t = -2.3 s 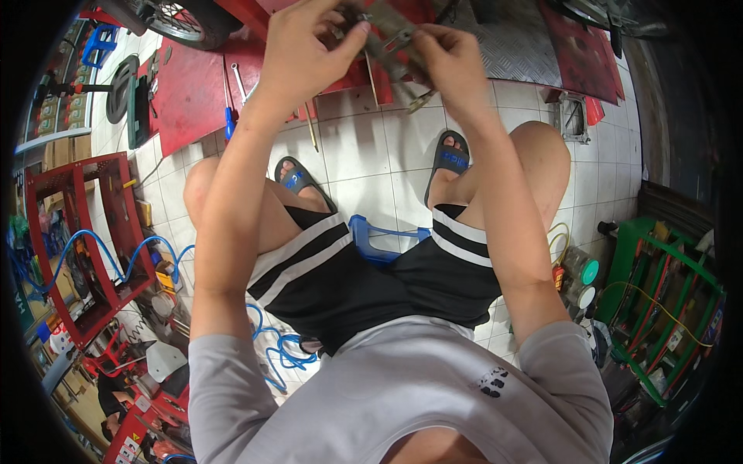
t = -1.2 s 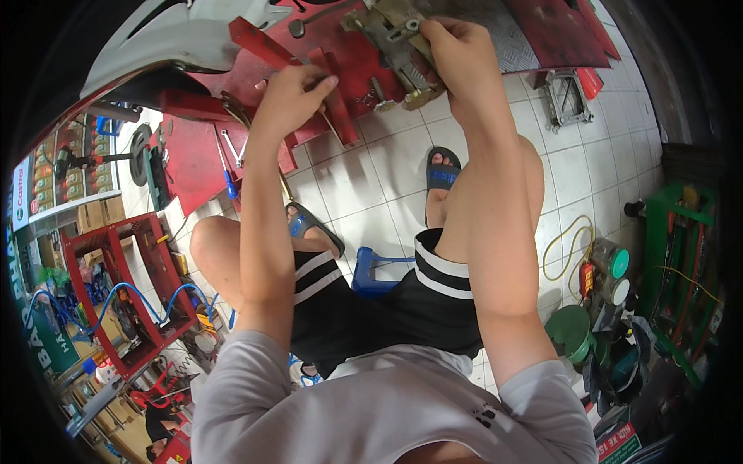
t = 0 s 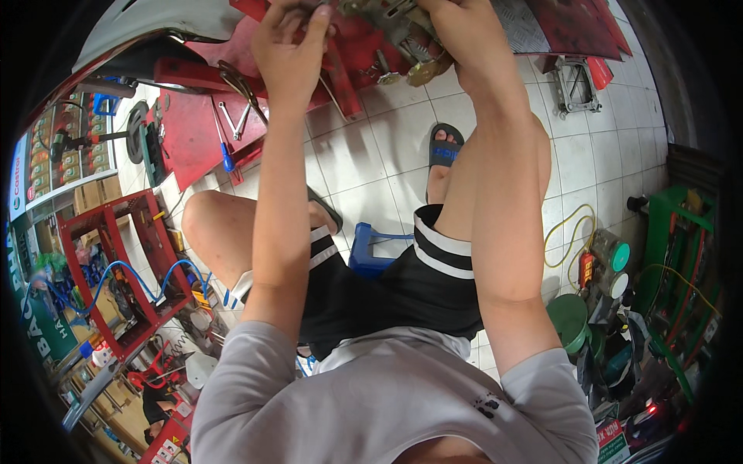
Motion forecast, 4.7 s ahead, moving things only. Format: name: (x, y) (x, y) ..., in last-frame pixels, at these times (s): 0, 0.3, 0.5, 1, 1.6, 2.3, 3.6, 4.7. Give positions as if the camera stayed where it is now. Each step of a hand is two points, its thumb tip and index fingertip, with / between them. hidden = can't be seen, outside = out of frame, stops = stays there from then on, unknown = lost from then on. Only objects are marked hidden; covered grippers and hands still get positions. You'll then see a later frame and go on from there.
brass-coloured metal clamp bracket: (409, 23) (413, 30) (414, 30) (387, 22) (408, 39) (387, 52) (320, 87) (310, 73)
threaded bolt with flat knob: hidden hidden hidden (338, 8) (375, 32) (335, 47) (267, 97) (251, 95)
left hand: (340, 18)/(338, 11) (366, 56)/(362, 57) (363, 65)/(360, 68) (342, 23)/(361, 24) (274, 82)/(280, 73) (229, 109)/(232, 114) (259, 100)/(258, 85) (221, 90)/(228, 73)
right hand: outside/(403, 17) outside/(409, 7) outside/(411, 12) outside/(395, 4) (413, 19)/(413, 23) (393, 48)/(378, 49) (305, 81)/(313, 95) (296, 76)/(307, 74)

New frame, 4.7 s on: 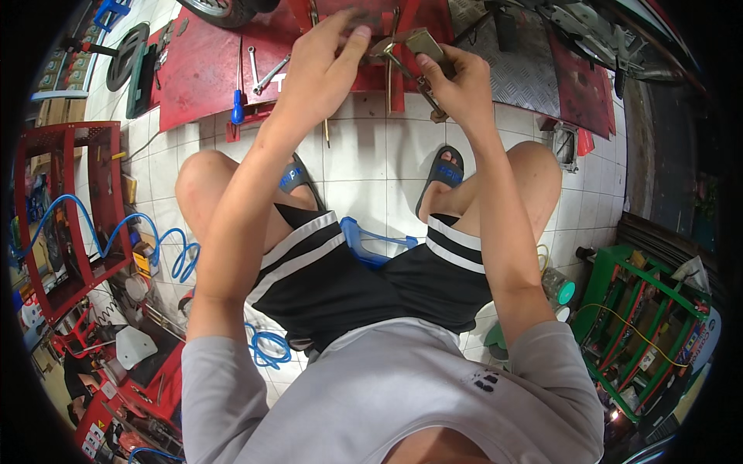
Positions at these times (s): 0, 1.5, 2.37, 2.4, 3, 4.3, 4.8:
threaded bolt with flat knob: (384, 51) (386, 52) (386, 50) (388, 50) (386, 33) (396, 36) (386, 42)
left hand: (368, 27)/(363, 16) (362, 25)/(362, 32) (361, 29)/(354, 37) (360, 30)/(354, 39) (362, 37)/(368, 31) (354, 21)/(357, 25) (358, 29)/(357, 29)

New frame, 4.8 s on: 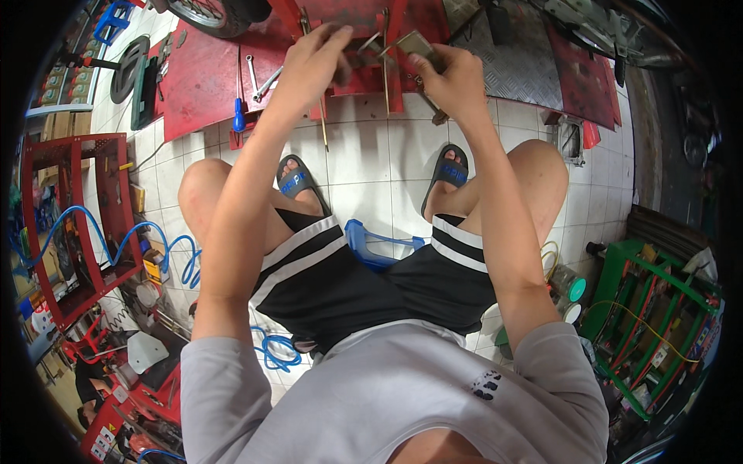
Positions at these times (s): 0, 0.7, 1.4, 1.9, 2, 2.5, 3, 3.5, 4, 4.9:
threaded bolt with flat knob: (374, 44) (378, 41) (372, 47) (373, 45) (367, 50) (366, 30) (358, 32) (357, 31) (352, 31) (349, 28)
left hand: (344, 33)/(345, 33) (348, 37)/(343, 69) (342, 30)/(348, 66) (328, 17)/(337, 58) (334, 22)/(342, 62) (357, 34)/(374, 29) (356, 36)/(365, 29) stops
right hand: (415, 56)/(423, 58) (414, 55)/(420, 57) (417, 61)/(420, 63) (417, 59)/(420, 60) (415, 60)/(420, 64) (404, 54)/(400, 68) (401, 54)/(401, 71) (400, 56)/(396, 70) stops

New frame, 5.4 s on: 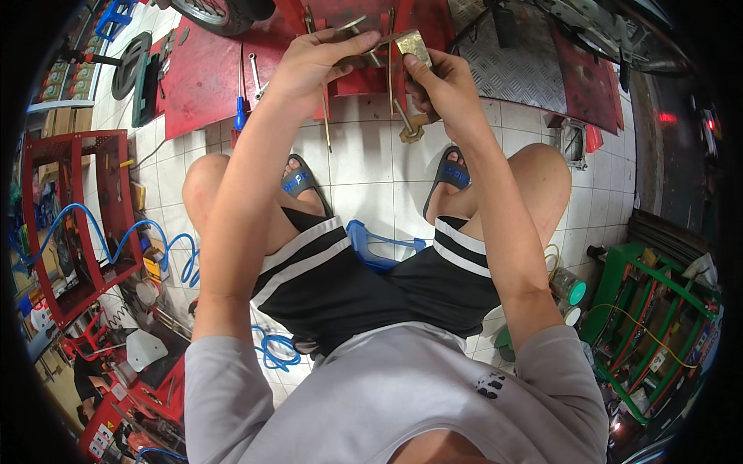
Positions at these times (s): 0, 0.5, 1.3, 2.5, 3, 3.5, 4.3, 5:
threaded bolt with flat knob: (354, 28) (357, 25) (354, 23) (345, 22) (347, 23) (353, 18) (345, 16) (346, 14)

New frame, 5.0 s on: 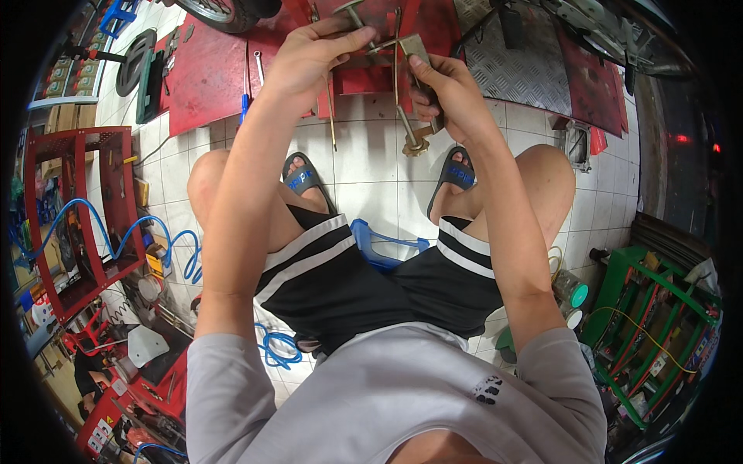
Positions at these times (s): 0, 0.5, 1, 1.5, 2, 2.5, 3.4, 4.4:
brass-coloured metal clamp bracket: (419, 67) (416, 68) (419, 68) (420, 65) (518, 59) (551, 72) (529, 51) (490, 60)
threaded bolt with flat knob: (352, 13) (349, 13) (349, 13) (349, 12) (310, 21) (418, 98) (455, 67) (445, 68)
left hand: (368, 32)/(374, 26) (363, 32)/(373, 24) (364, 30)/(373, 23) (352, 26)/(362, 13) (315, 26)/(326, 19) (425, 105)/(423, 103) (456, 79)/(458, 64) (441, 60)/(445, 58)
right hand: (408, 58)/(410, 79) (407, 58)/(410, 82) (408, 58)/(411, 80) (410, 56)/(409, 75) (523, 36)/(511, 45) (576, 47)/(562, 47) (543, 28)/(523, 35) (504, 38)/(506, 65)

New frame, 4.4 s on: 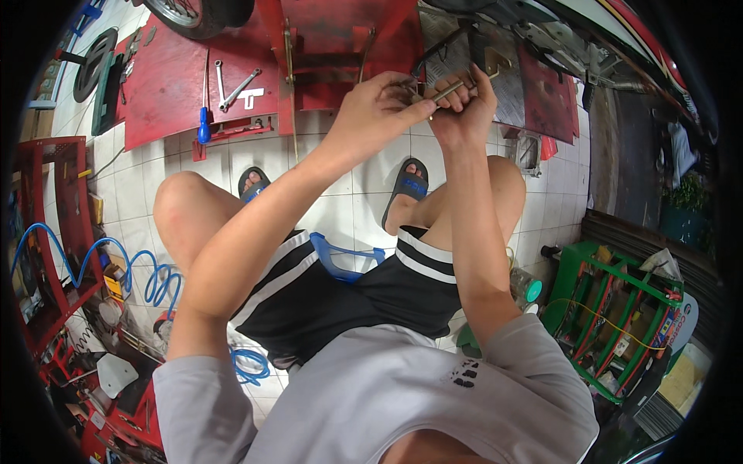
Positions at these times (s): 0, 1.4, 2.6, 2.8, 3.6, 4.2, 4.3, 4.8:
brass-coloured metal clamp bracket: (459, 86) (468, 91) (459, 88) (460, 90) (430, 103) (414, 104) (413, 105) (407, 98)
left hand: (415, 89)/(416, 83) (425, 114)/(430, 85) (418, 91)/(420, 83) (427, 102)/(423, 87) (407, 114)/(404, 102) (396, 118)/(388, 106) (393, 117)/(384, 107) (404, 125)/(390, 122)
right hand: (474, 65)/(474, 91) (486, 65)/(485, 90) (485, 64)/(487, 91) (485, 65)/(486, 91) (422, 62)/(419, 75) (410, 59)/(395, 75) (409, 59)/(395, 76) (403, 65)/(398, 74)

